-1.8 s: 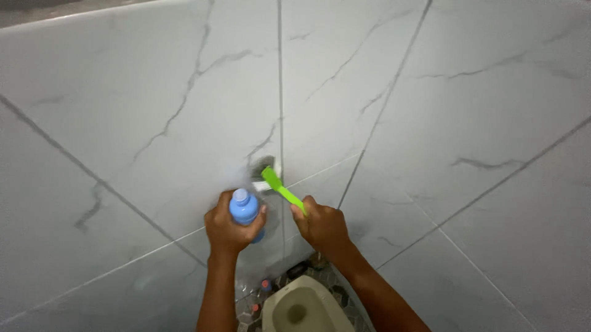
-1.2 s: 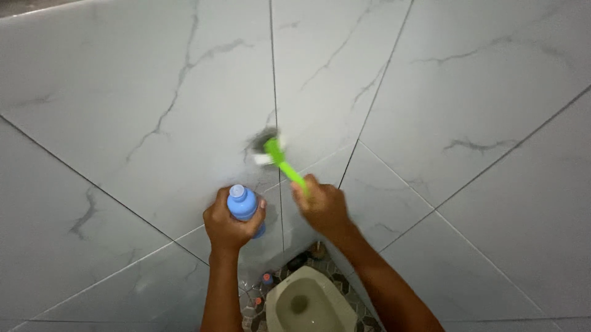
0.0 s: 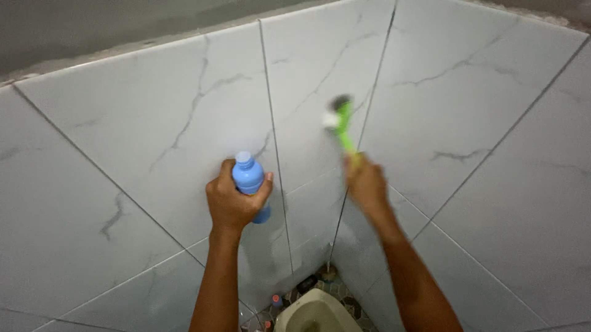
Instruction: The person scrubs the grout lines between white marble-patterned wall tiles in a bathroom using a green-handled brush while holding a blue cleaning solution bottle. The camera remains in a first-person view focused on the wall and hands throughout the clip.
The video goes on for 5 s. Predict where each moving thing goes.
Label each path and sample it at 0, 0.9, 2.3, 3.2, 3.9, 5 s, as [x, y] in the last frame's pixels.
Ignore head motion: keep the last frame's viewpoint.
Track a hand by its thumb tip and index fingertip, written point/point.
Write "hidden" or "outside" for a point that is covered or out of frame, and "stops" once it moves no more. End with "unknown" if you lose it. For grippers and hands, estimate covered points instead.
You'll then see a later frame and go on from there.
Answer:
green-handled scrub brush: [344, 134] [282, 169] [292, 171] [364, 141] [362, 144] [304, 201]
right hand: [347, 159]/[351, 169] [295, 188]/[306, 192] [306, 189]/[316, 195] [364, 160]/[364, 175] [365, 163]/[367, 179] [311, 219]/[321, 221]

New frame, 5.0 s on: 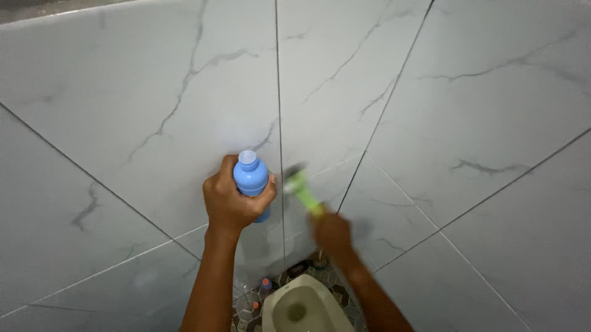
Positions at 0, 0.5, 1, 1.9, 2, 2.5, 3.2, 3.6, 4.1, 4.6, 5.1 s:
blue cleaning solution bottle: [252, 183] [253, 180] [255, 183] [258, 181] [258, 180] [259, 182] [259, 182] [258, 181] [254, 184] [255, 163] [251, 158]
green-handled scrub brush: [304, 193] [280, 212] [337, 179] [303, 154] [350, 131] [275, 155] [269, 152] [355, 90] [399, 74] [300, 142] [305, 174]
left hand: [272, 177]/[248, 166] [271, 177]/[248, 166] [275, 176]/[250, 166] [278, 176]/[255, 166] [278, 176]/[254, 165] [280, 177]/[253, 166] [278, 178]/[256, 167] [274, 180]/[255, 165] [274, 181]/[253, 165] [292, 158]/[260, 135] [329, 110]/[315, 88]
right hand: [310, 213]/[320, 216] [288, 225]/[300, 226] [332, 200]/[333, 202] [315, 174]/[324, 182] [348, 155]/[351, 165] [291, 176]/[304, 180] [282, 175]/[300, 180] [351, 126]/[350, 144] [393, 106]/[387, 117] [314, 170]/[325, 169] [313, 189]/[319, 192]

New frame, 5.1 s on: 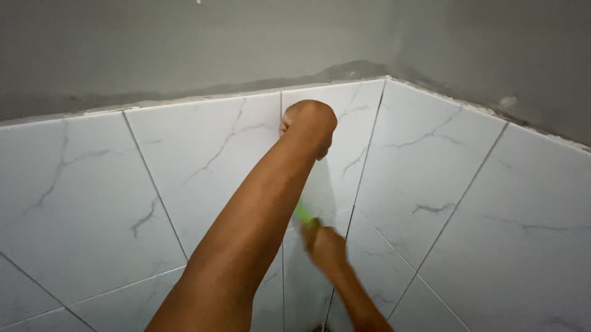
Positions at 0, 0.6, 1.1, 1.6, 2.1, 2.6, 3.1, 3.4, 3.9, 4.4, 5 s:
blue cleaning solution bottle: [263, 186] [260, 182] [252, 188] stops
green-handled scrub brush: [303, 214] [301, 175] [359, 144] [365, 134] [291, 151] [307, 140] [356, 119] [307, 127] [305, 118] [312, 128] [337, 93]
left hand: [316, 161]/[308, 148] [282, 170]/[255, 157] [269, 179]/[248, 168] [267, 181]/[248, 171] [266, 182]/[248, 172] [268, 183]/[248, 172] [269, 182]/[249, 172] [268, 183]/[248, 172] [268, 182]/[249, 174] [268, 185]/[246, 179] [271, 184]/[248, 172]
right hand: [308, 225]/[314, 231] [315, 196]/[320, 203] [362, 161]/[362, 178] [362, 160]/[364, 174] [308, 171]/[321, 178] [316, 163]/[330, 172] [358, 142]/[361, 161] [318, 152]/[331, 159] [312, 140]/[326, 155] [322, 147]/[328, 161] [341, 115]/[340, 130]

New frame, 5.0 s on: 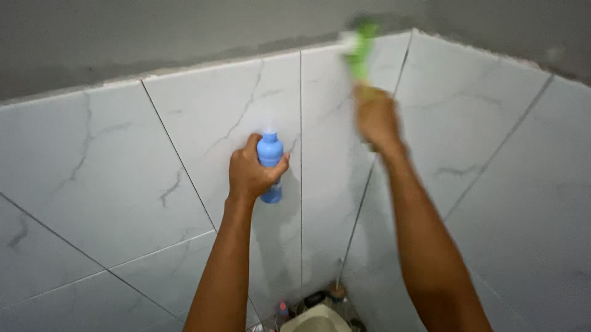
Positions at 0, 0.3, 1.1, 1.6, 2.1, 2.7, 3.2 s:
green-handled scrub brush: [359, 63] [323, 78] [382, 81] [365, 200] [399, 77] [395, 83] [355, 198]
right hand: [363, 87]/[360, 103] [329, 104]/[338, 115] [372, 108]/[372, 120] [362, 208]/[363, 223] [396, 102]/[392, 121] [391, 107]/[389, 123] [357, 210]/[360, 221]

